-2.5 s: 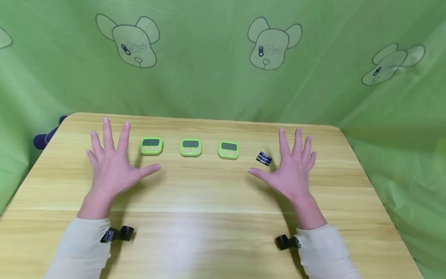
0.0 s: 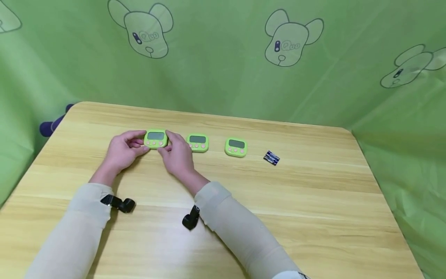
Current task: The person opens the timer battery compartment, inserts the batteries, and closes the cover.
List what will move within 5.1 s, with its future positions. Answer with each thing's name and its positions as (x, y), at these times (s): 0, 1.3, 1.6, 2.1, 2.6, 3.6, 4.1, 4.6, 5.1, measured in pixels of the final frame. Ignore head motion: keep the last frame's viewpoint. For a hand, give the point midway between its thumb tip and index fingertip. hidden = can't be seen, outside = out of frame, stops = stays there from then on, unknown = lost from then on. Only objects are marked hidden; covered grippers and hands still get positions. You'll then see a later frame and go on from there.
green digital timer: (155, 139) (178, 163) (192, 166) (209, 169) (208, 172) stops
green battery cover: hidden hidden hidden hidden (215, 172) (214, 175) (216, 172) (225, 171) (236, 172)
left hand: (160, 140) (180, 162) (194, 166) (214, 161) (214, 164) stops
right hand: (174, 139) (197, 165) (209, 171) (226, 175) (226, 166) (224, 170) (225, 167) (235, 168) (246, 171)

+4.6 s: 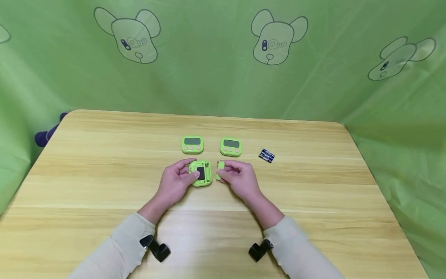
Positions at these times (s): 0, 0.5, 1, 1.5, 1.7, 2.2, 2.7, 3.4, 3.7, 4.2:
green battery cover: (220, 170) (231, 172) (230, 175) (230, 175) (230, 175) (230, 175) (230, 175) hidden hidden hidden
black and blue AAA battery: (266, 159) (266, 159) (265, 159) (265, 158) (264, 162) (259, 162) (245, 167) (212, 174) (208, 172) (207, 171)
right hand: (230, 168) (241, 170) (262, 164) (273, 160) (273, 162) (270, 162) (252, 168) (222, 176) (220, 175) (219, 173)

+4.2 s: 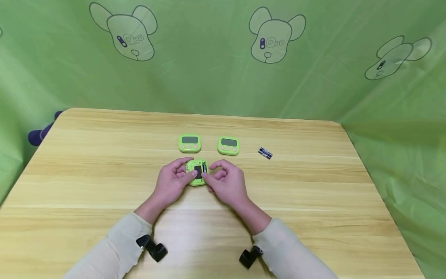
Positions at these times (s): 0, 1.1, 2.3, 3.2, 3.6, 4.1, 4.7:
green battery cover: hidden hidden (227, 171) (211, 172) (206, 173) (205, 174) (205, 176)
right hand: (217, 172) (215, 172) (236, 168) (222, 168) (219, 169) (218, 170) (216, 172)

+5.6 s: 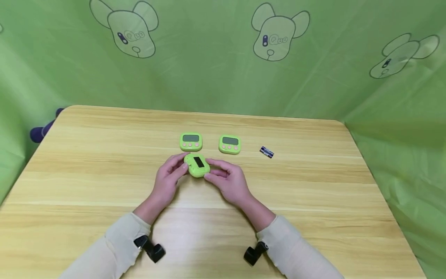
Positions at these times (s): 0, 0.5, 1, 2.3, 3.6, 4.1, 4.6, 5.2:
green digital timer: (197, 164) (188, 160) (165, 157) (151, 140) stops
green digital timer: (191, 142) (191, 142) (191, 142) (191, 142) (191, 142) (191, 142) (193, 150) (200, 165)
left hand: (200, 159) (189, 160) (167, 158) (153, 142) (191, 144) (195, 143) (195, 152) (206, 163)
right hand: (217, 168) (210, 160) (185, 161) (170, 145) (209, 147) (209, 144) (211, 151) (218, 165)

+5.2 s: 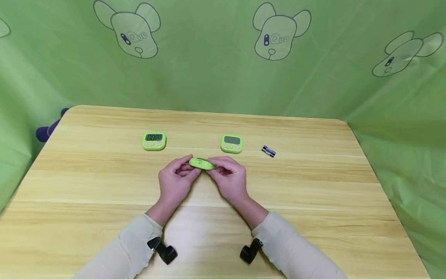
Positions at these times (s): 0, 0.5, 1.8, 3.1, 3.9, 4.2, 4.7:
green battery cover: hidden (206, 156) (206, 165) (219, 171) stops
right hand: (220, 164) (220, 166) (214, 164) (231, 167) (264, 162) (276, 156) (274, 154)

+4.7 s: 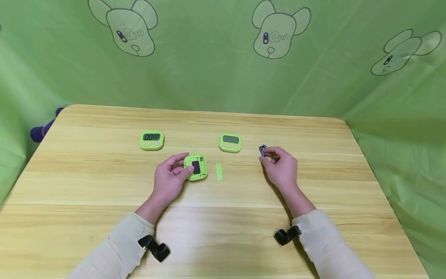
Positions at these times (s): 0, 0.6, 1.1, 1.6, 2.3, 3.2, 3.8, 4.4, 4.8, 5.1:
green battery cover: (220, 172) (220, 172) (220, 172) (220, 172) (220, 172) (220, 172) (220, 172) (217, 167) (216, 165) (215, 163)
black and blue AAA battery: (263, 152) (267, 153) (254, 157) (225, 167) (210, 169) (205, 168) stops
right hand: (273, 153) (278, 152) (261, 159) (233, 169) (220, 171) (217, 174) (217, 172) (214, 167) (226, 164) (227, 161)

